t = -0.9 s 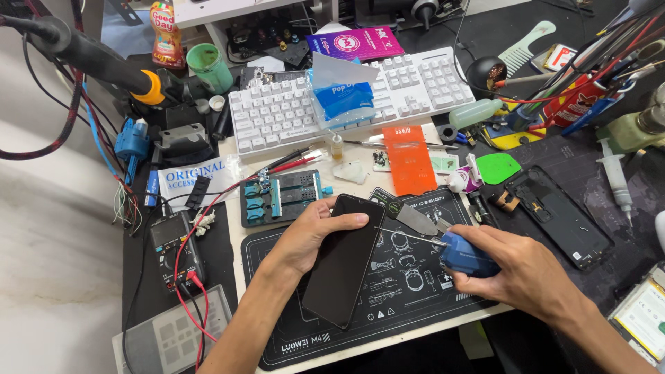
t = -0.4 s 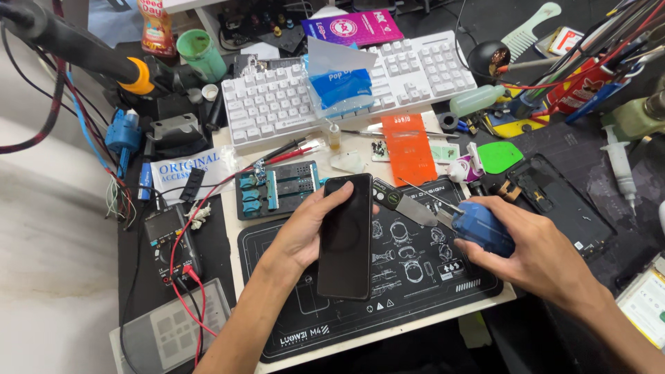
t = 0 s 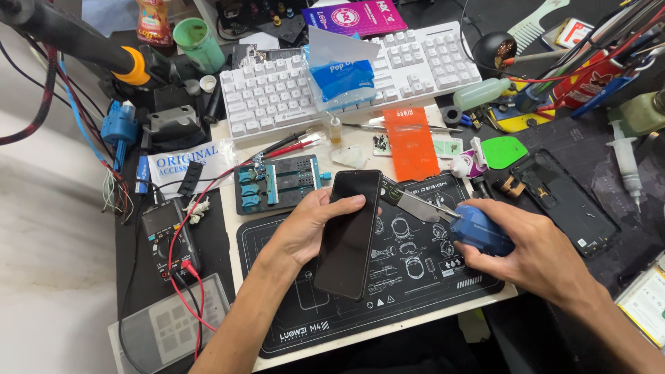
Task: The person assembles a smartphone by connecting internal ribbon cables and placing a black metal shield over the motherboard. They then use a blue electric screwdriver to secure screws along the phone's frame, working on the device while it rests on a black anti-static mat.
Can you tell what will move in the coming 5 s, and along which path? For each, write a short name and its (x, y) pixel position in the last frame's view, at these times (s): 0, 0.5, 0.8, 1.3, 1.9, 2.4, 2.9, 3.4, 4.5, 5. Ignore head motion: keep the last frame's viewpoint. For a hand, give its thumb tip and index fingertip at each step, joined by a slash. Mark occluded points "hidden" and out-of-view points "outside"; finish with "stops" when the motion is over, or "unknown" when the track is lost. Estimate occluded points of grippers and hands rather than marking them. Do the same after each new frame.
black smartphone: (348, 235) (347, 238) (345, 230) (343, 226) (342, 225) (342, 226) (343, 226) (343, 225) (340, 222) (338, 221)
blue electric screwdriver: (481, 231) (475, 235) (465, 249) (458, 257) (459, 268) (459, 263) (461, 263) (460, 265) (461, 269) (462, 273)
left hand: (361, 201)/(369, 195) (364, 209)/(369, 200) (358, 199)/(364, 190) (353, 195)/(358, 186) (352, 193)/(357, 183) (352, 193)/(359, 188) (353, 193)/(360, 187) (352, 192)/(359, 185) (349, 189)/(353, 184) (347, 188)/(349, 182)
right hand: (459, 250)/(465, 205) (460, 256)/(460, 211) (449, 272)/(444, 219) (444, 282)/(436, 228) (449, 293)/(434, 240) (448, 289)/(433, 235) (448, 289)/(437, 234) (449, 292)/(434, 236) (452, 298)/(436, 239) (459, 297)/(439, 244)

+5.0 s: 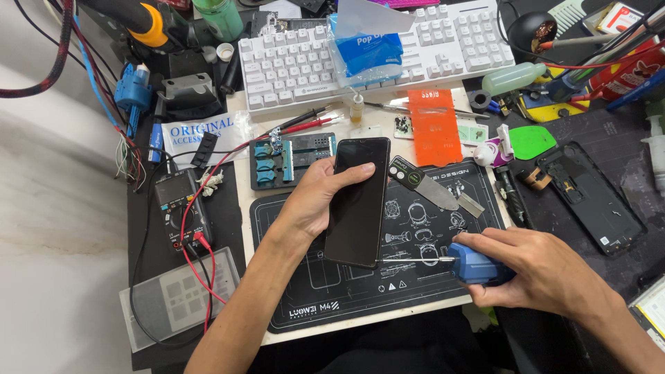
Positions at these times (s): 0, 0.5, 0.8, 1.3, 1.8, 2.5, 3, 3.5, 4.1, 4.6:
black smartphone: (356, 203) (357, 203) (357, 203) (367, 196) (386, 190) (421, 256) (393, 255) (342, 230) (336, 240) (337, 240)
blue electric screwdriver: (479, 264) (479, 262) (479, 263) (499, 267) (474, 275) (523, 253) (506, 260) (503, 237) (492, 238) (491, 241)
left hand: (368, 169)/(370, 163) (368, 170)/(371, 164) (369, 169)/(370, 164) (371, 162)/(374, 153) (360, 155)/(372, 144) (415, 223)/(423, 224) (432, 231)/(414, 237) (382, 203)/(367, 221) (379, 222)/(366, 233) (382, 224)/(357, 234)
right hand: (474, 288)/(457, 233) (473, 288)/(458, 232) (472, 289)/(458, 232) (499, 276)/(456, 240) (476, 273)/(434, 239) (516, 231)/(475, 222) (497, 246)/(458, 226) (484, 263)/(475, 216) (476, 261)/(473, 206) (474, 265)/(471, 210)

